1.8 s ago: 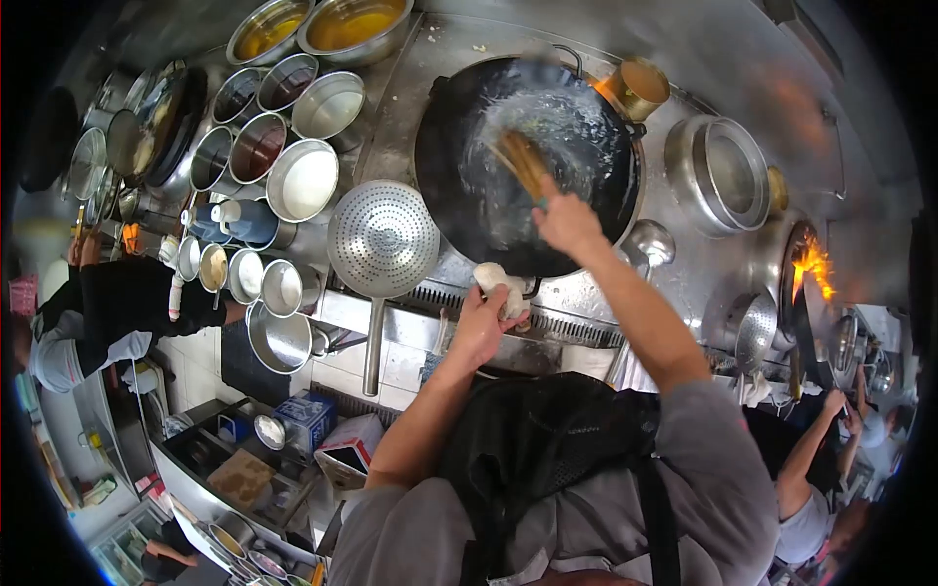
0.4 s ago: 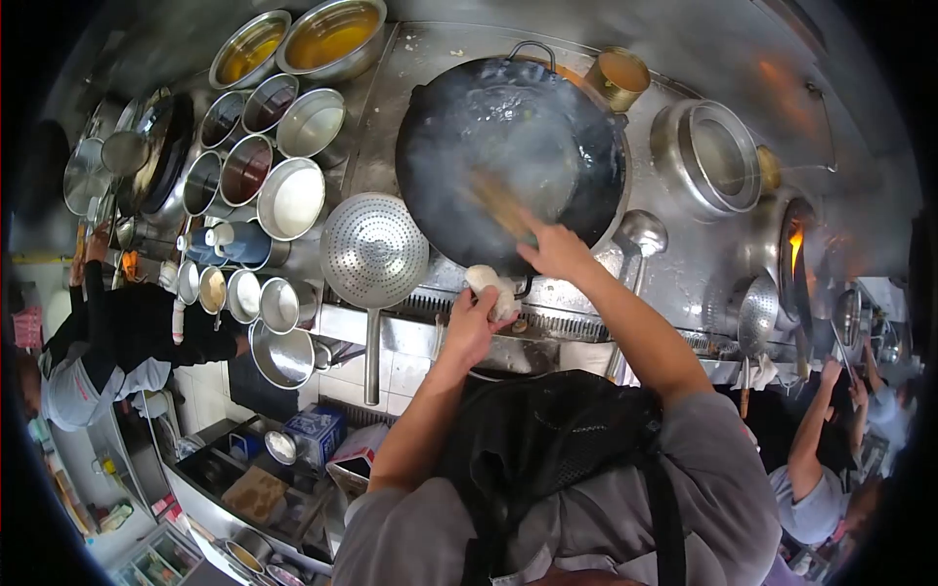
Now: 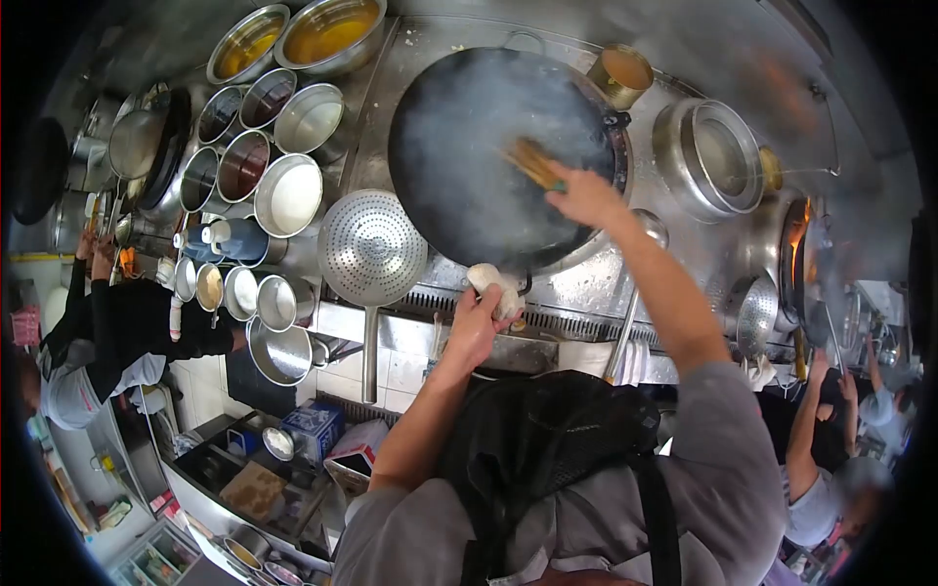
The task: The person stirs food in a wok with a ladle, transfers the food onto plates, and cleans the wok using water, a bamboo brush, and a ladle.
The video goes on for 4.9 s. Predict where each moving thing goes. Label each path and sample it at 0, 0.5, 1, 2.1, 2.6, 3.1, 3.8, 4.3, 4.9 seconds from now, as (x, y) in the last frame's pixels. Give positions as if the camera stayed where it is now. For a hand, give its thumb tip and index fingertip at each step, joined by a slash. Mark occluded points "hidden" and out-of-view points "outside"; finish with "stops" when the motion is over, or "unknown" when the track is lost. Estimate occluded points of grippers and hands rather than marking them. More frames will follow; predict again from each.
black wok: (501, 158) (514, 172) (509, 170) (517, 176) (534, 207) (627, 214) (560, 186) (521, 180) (525, 184)
bamboo wok brush: (538, 167) (556, 242) (575, 231) (630, 305) (653, 339) (664, 294) (708, 211) (672, 317) (644, 334)
white folded cloth: (495, 287) (497, 295) (496, 292) (493, 293) (496, 329) (529, 348) (489, 309) (477, 291) (477, 291)
left hand: (495, 285)/(502, 281) (504, 291)/(508, 285) (503, 282)/(507, 280) (507, 280)/(505, 273) (512, 325)/(508, 312) (540, 354)/(521, 329) (499, 309)/(480, 289) (487, 281)/(485, 274) (493, 277)/(494, 276)
right hand: (551, 196)/(551, 165) (593, 268)/(583, 233) (598, 267)/(593, 226) (596, 363)/(639, 331) (631, 403)/(660, 359) (674, 314)/(655, 296) (696, 259)/(720, 228) (625, 364)/(671, 340) (614, 383)/(653, 361)

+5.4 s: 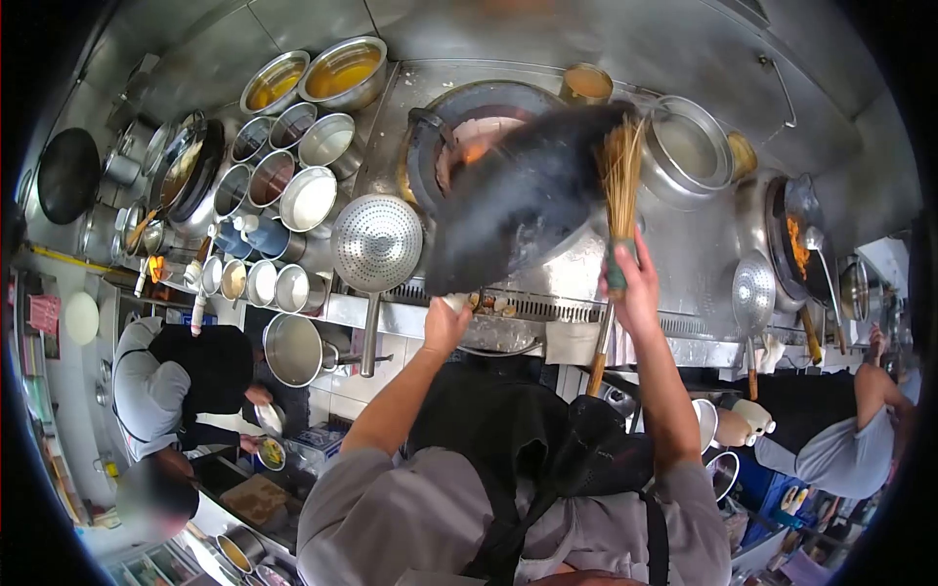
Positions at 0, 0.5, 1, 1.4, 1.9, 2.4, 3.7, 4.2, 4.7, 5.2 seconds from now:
black wok: (520, 198) (495, 163) (492, 166) (492, 167) (493, 168) (493, 168) (494, 171) (537, 179) (491, 168) (490, 170)
bamboo wok brush: (620, 198) (647, 99) (516, 80) (550, 193) (463, 125) (462, 206) (581, 325) (505, 259) outside (511, 207)
white folded cloth: (456, 303) (460, 258) (463, 258) (464, 259) (463, 260) (465, 260) (472, 270) (486, 306) (476, 264) (475, 264)
left hand: (468, 311)/(444, 288) (464, 252)/(452, 243) (470, 253)/(466, 250) (470, 253)/(466, 249) (468, 252)/(465, 250) (470, 253)/(468, 252) (483, 261)/(482, 258) (496, 308)/(476, 288) (486, 253)/(481, 249) (482, 254)/(483, 253)
right hand: (609, 256)/(623, 230) (655, 148)/(672, 112) (493, 106)/(525, 89) (579, 208)/(574, 189) (467, 164)/(480, 143) (488, 226)/(484, 207) (580, 378)/(605, 344) (538, 321)/(545, 270) (602, 3)/outside (550, 210)/(527, 189)

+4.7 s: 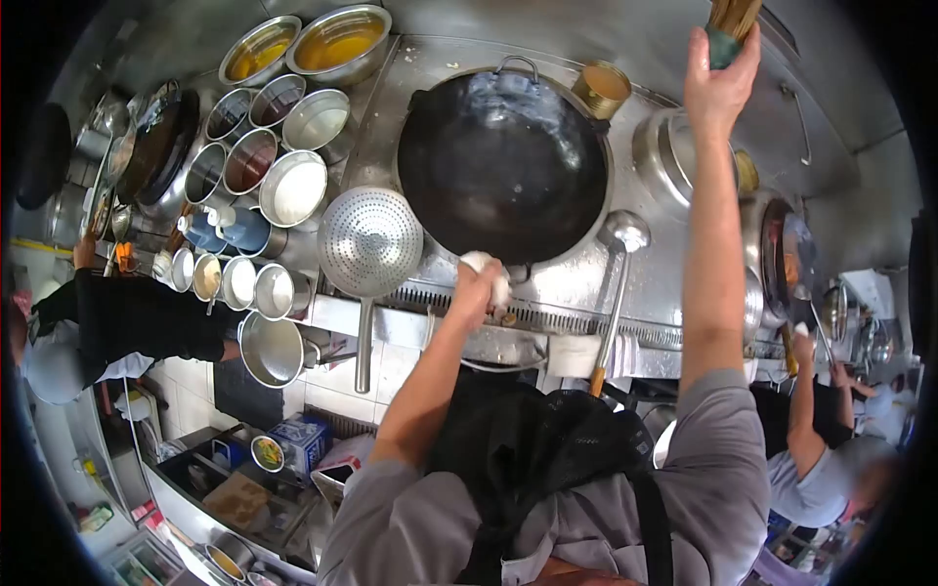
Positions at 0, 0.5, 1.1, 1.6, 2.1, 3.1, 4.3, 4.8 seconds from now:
bamboo wok brush: (731, 26) (522, 212) (544, 175) (568, 186) (470, 202) (582, 309) stops
white folded cloth: (488, 277) (488, 280) (483, 273) (481, 273) (482, 275) (407, 316) (416, 317) (416, 317)
steel ladle with wooden handle: (617, 297) (617, 297) (617, 297) (617, 297) (617, 297) (616, 300) (699, 216) (719, 218)
left hand: (499, 266)/(491, 259) (494, 266)/(492, 262) (490, 261)/(488, 255) (487, 261)/(486, 258) (486, 258)/(485, 257) (413, 329)/(387, 297) (721, 194)/(702, 173) (724, 219)/(719, 191)
right hand: (694, 30)/(759, 27) (569, 223)/(544, 196) (577, 195)/(561, 160) (610, 197)/(596, 179) (510, 236)/(491, 206) (608, 314)/(628, 303) (709, 224)/(705, 230) (707, 239)/(707, 237)

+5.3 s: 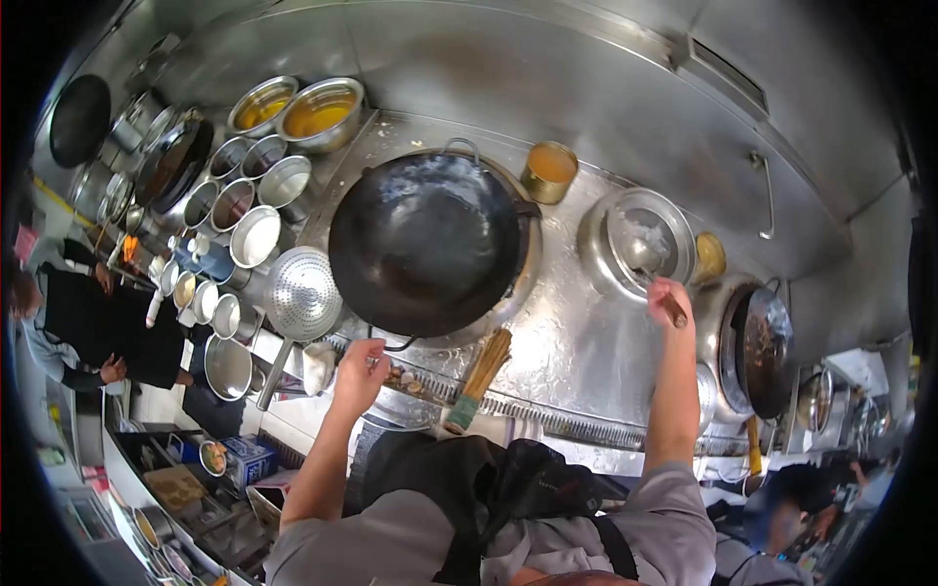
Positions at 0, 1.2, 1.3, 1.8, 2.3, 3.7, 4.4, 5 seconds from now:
steel ladle with wooden handle: (652, 275) (530, 390) (526, 400) (573, 328) (632, 322) (709, 266) (779, 286) (787, 323)
steel swivel faucet spout: (768, 195) (768, 195) (768, 195) (768, 195) (768, 195) (768, 195) (798, 227) (790, 218)
left hand: (392, 361)/(387, 343) (314, 370)/(307, 361) (314, 370)/(307, 363) (313, 372)/(307, 363) (318, 363)/(310, 349) (320, 385)/(313, 373) (340, 381)/(333, 370) (343, 374)/(336, 361)
right hand: (659, 277)/(659, 282) (523, 432)/(547, 414) (523, 435)/(544, 411) (549, 381)/(566, 370) (611, 358)/(631, 348) (679, 296)/(706, 283) (753, 307)/(772, 299) (767, 341)/(785, 332)

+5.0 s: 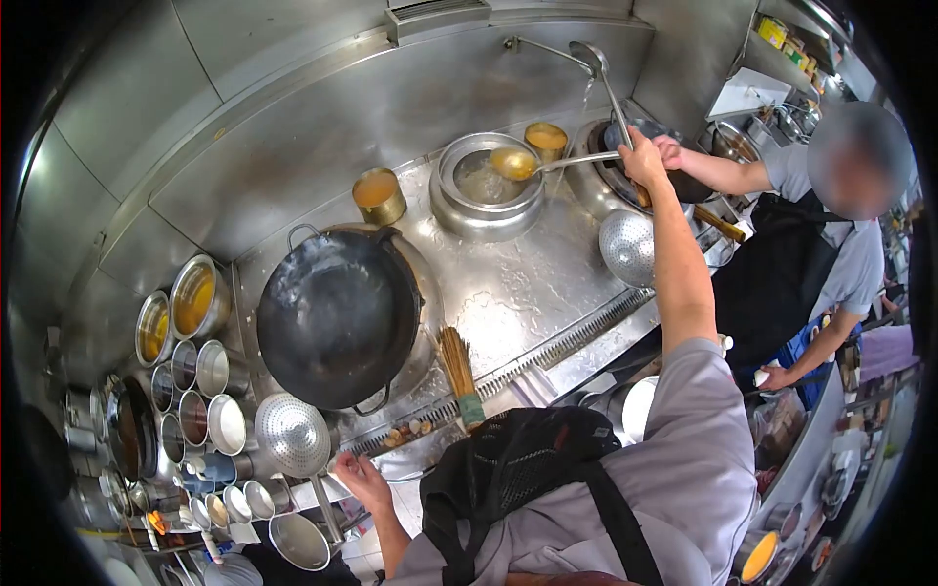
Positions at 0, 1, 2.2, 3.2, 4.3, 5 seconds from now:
steel ladle with wooden handle: (620, 120) (611, 123) (588, 116) (491, 202) (518, 206) (469, 180)
left hand: (361, 460)/(348, 455) (359, 463)/(345, 460) (349, 481)/(333, 477) (395, 437)/(368, 422) (394, 450)/(387, 437) (380, 453)/(373, 443)
right hand: (622, 147)/(631, 128) (614, 155)/(622, 135) (581, 164)/(600, 139) (494, 255)/(502, 231) (519, 223)/(525, 213) (472, 173)/(475, 180)

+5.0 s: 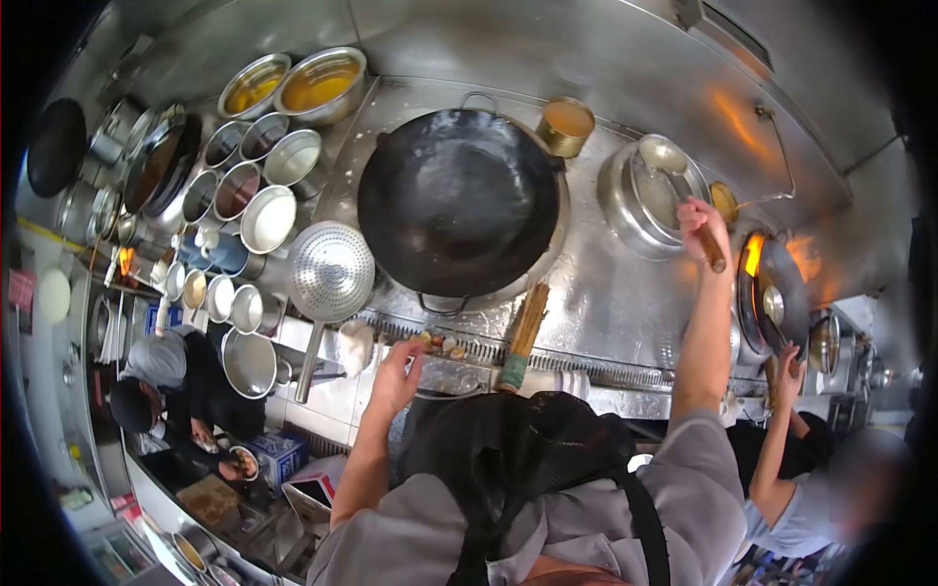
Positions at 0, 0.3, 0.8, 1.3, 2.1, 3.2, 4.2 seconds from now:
steel ladle with wooden handle: (683, 198) (620, 136) (659, 207) (678, 234) (636, 150) (681, 234) (614, 152)
left hand: (417, 358)/(417, 344) (397, 371)/(395, 356) (386, 372)/(383, 357) (416, 365)/(417, 351) (396, 374)/(392, 361) (421, 355)/(423, 344) (410, 386)/(408, 372)
right hand: (690, 194)/(689, 203) (631, 125)/(636, 131) (653, 228)/(669, 213) (671, 247)/(674, 256) (649, 139)/(653, 146) (671, 240)/(672, 250) (620, 152)/(625, 161)

